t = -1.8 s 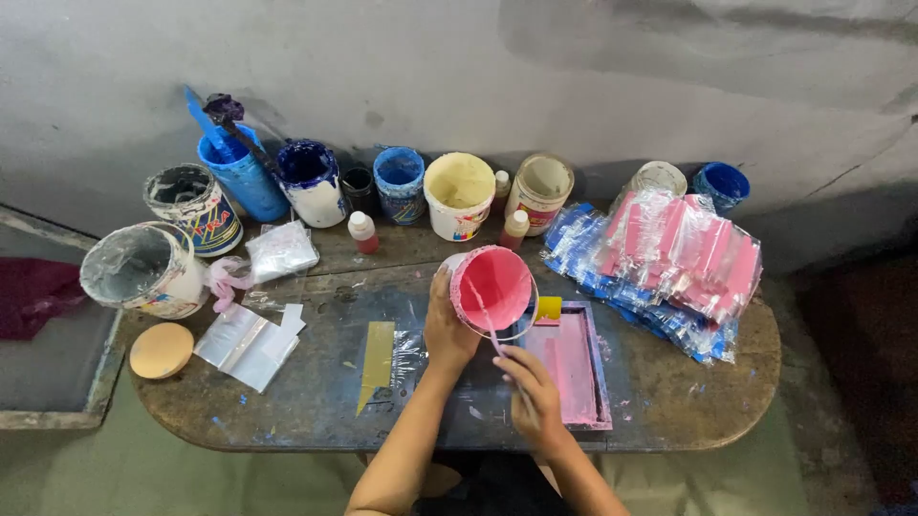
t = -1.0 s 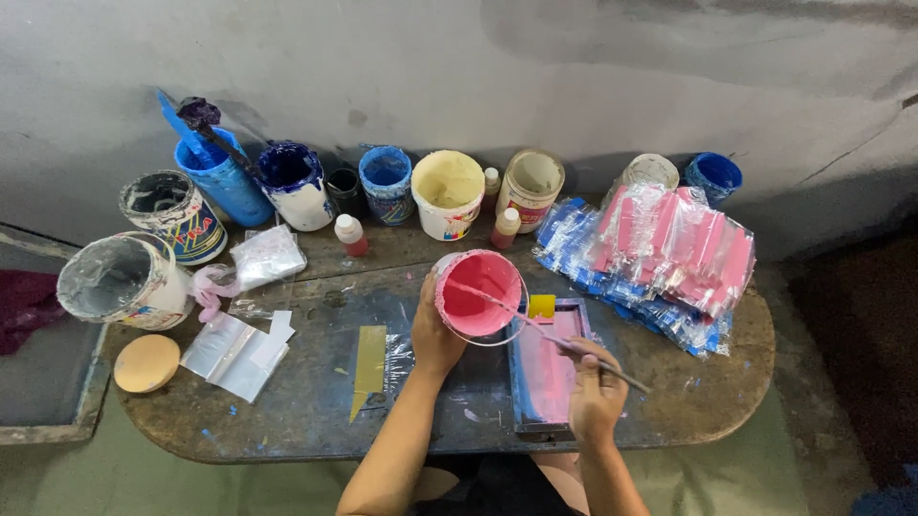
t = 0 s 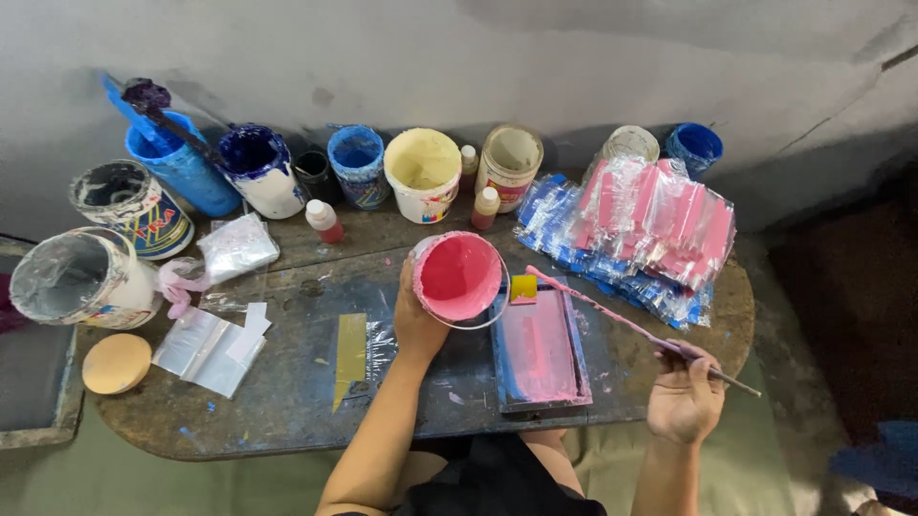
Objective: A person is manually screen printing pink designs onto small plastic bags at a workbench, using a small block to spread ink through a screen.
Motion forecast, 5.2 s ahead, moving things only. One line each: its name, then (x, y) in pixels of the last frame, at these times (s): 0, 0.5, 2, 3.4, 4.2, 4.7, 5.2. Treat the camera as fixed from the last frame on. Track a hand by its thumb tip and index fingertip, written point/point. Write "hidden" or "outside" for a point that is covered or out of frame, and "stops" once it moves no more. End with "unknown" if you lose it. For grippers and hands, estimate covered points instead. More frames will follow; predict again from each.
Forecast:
pink ink bucket: (458, 278) (456, 278) (458, 278) (457, 280) (436, 268) (366, 226) (363, 219)
long stirring stick: (643, 331) (638, 359) (633, 360) (641, 362) (472, 282) (409, 216) (409, 216)
left hand: (463, 298)/(415, 259) (466, 296)/(418, 253) (463, 289)/(419, 258) (464, 300)/(415, 259) (456, 301)/(394, 252) (392, 263)/(327, 234) (448, 335)/(428, 294)
right hand: (703, 360)/(687, 350) (685, 374)/(671, 368) (673, 373)/(652, 373) (683, 377)/(665, 374) (499, 280)/(493, 274) (399, 277)/(412, 232) (518, 248)/(506, 242)

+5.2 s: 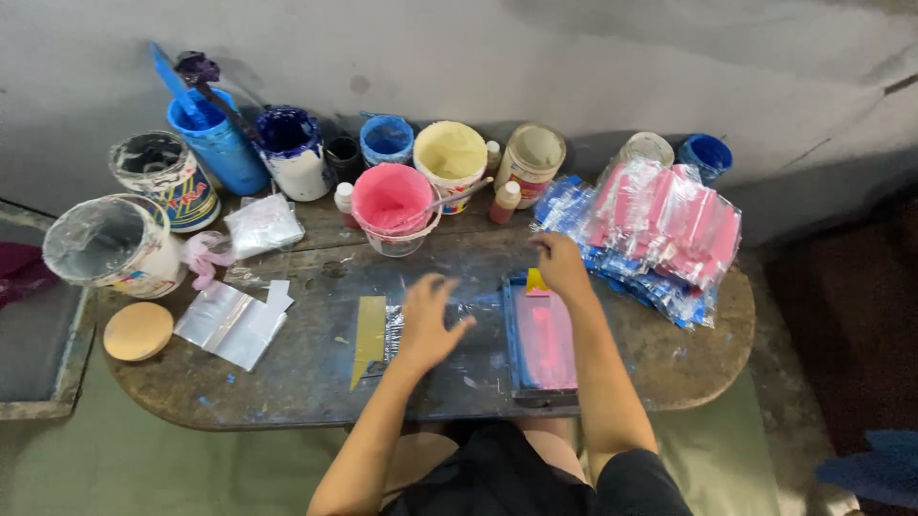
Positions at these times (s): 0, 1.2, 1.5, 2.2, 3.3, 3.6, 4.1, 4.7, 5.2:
small yellow squeegee block: (536, 281) (543, 300) (542, 325) (559, 382) (578, 343) (582, 373) (569, 297) (590, 272) (590, 272)
left hand: (473, 323)/(456, 283) (521, 361)/(514, 302) (523, 360)/(513, 302) (523, 362)/(513, 303) (523, 361)/(513, 302) (522, 361)/(513, 304) (522, 363)/(514, 304) (523, 363)/(514, 302) (499, 342)/(501, 307)
right hand: (538, 246)/(527, 240) (554, 302)/(543, 301) (552, 326)/(540, 324) (568, 382)/(553, 376) (582, 345)/(567, 343) (574, 372)/(565, 368) (554, 291)/(550, 280) (563, 288)/(560, 279) (548, 400)/(547, 386)

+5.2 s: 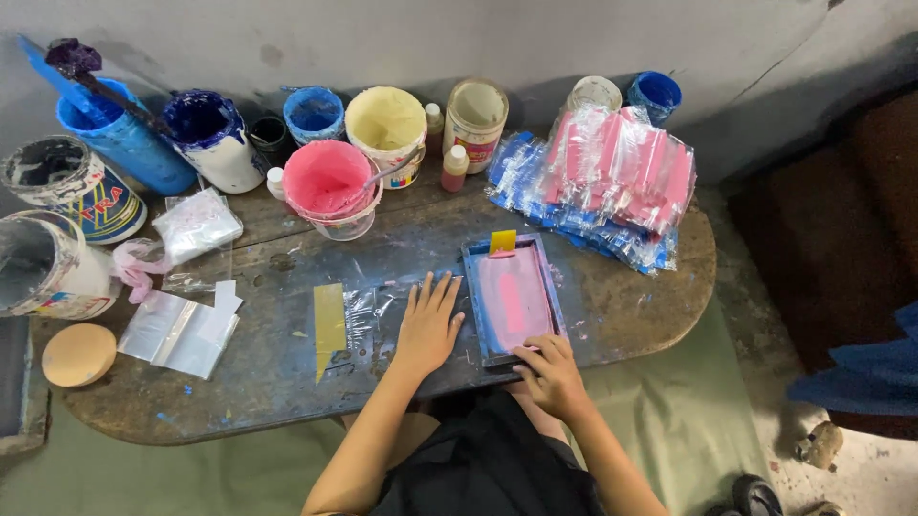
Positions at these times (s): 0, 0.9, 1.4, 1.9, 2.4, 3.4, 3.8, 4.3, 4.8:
small blue screen printing frame: (515, 298) (540, 289) (543, 287) (458, 304) (470, 302) stops
small yellow squeegee block: (502, 242) (502, 242) (502, 242) (502, 242) (502, 242) (502, 242) (425, 249) (412, 276) (421, 334)
left hand: (460, 314)/(458, 279) (462, 316)/(458, 282) (404, 315)/(397, 297) (387, 315)/(384, 301) (387, 316)/(385, 302) (430, 335)/(417, 292) (435, 336)/(423, 288) stops
right hand: (516, 365)/(514, 351) (550, 351)/(538, 346) (553, 360)/(534, 349) (467, 370)/(452, 366) (474, 366)/(462, 362) (480, 341)/(472, 327) (466, 244)/(457, 234) (462, 280)/(457, 278) (481, 339)/(470, 333)

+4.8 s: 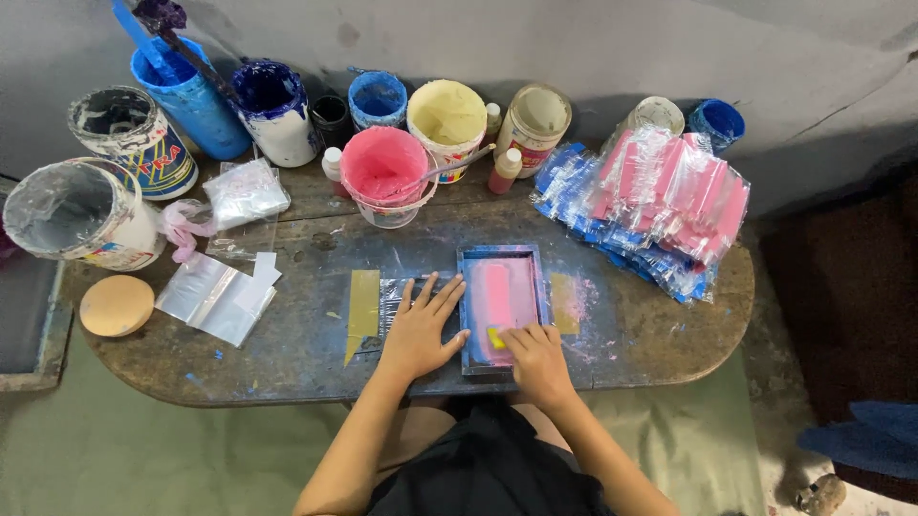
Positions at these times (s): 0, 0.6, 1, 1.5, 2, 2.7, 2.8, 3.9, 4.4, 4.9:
small yellow squeegee block: (496, 338) (508, 262) (495, 272) (496, 310) (503, 352) (515, 285) (516, 298) (492, 262) (496, 335) (509, 283)
right hand: (512, 345)/(501, 337) (513, 265)/(514, 263) (504, 274)/(497, 270) (511, 312)/(497, 307) (519, 351)/(503, 345) (529, 285)/(518, 286) (530, 300)/(517, 300) (501, 258)/(496, 262) (514, 335)/(498, 338) (528, 279)/(517, 277)

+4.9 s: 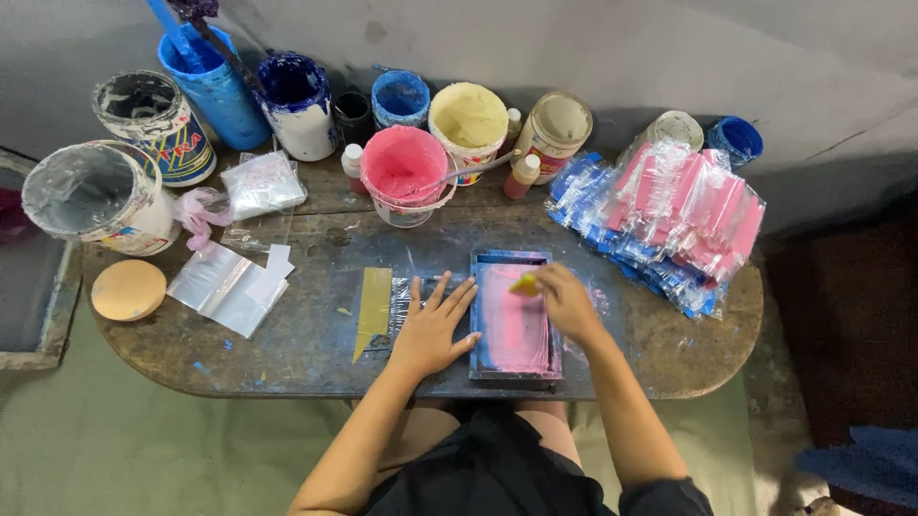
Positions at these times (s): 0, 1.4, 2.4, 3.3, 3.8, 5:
small blue screen printing frame: (515, 315) (516, 312) (580, 294) (568, 299) (487, 306) (479, 307)
small yellow squeegee block: (525, 285) (476, 246) stops
left hand: (483, 334)/(476, 288) (470, 319)/(468, 281) (466, 318)/(473, 293) (500, 337)/(499, 301) (425, 317)/(421, 295) (441, 320)/(434, 293)
right hand: (539, 283)/(527, 280) (502, 377)/(502, 365) (588, 374)/(564, 355) (564, 367)/(550, 362) (487, 372)/(473, 370) (481, 371)/(460, 363)

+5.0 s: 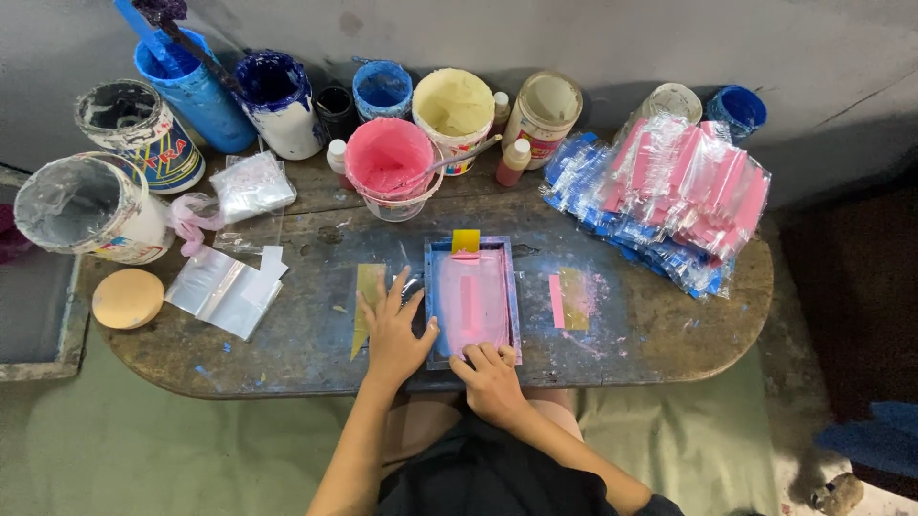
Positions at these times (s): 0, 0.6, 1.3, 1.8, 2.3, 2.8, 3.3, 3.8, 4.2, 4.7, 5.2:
small yellow squeegee block: (465, 242) (465, 242) (461, 247) (458, 293) (460, 349) (479, 256) (455, 285) (462, 343) (486, 274) (472, 328) (477, 278)
right hand: (477, 367)/(456, 360) (462, 369)/(462, 345) (467, 248)/(467, 237) (475, 298)/(465, 294) (480, 349)/(468, 348) (486, 262)/(486, 262) (471, 290)/(460, 284) (483, 345)/(470, 341) (505, 277)/(492, 273) (498, 336)/(478, 327) (486, 275)/(484, 266)

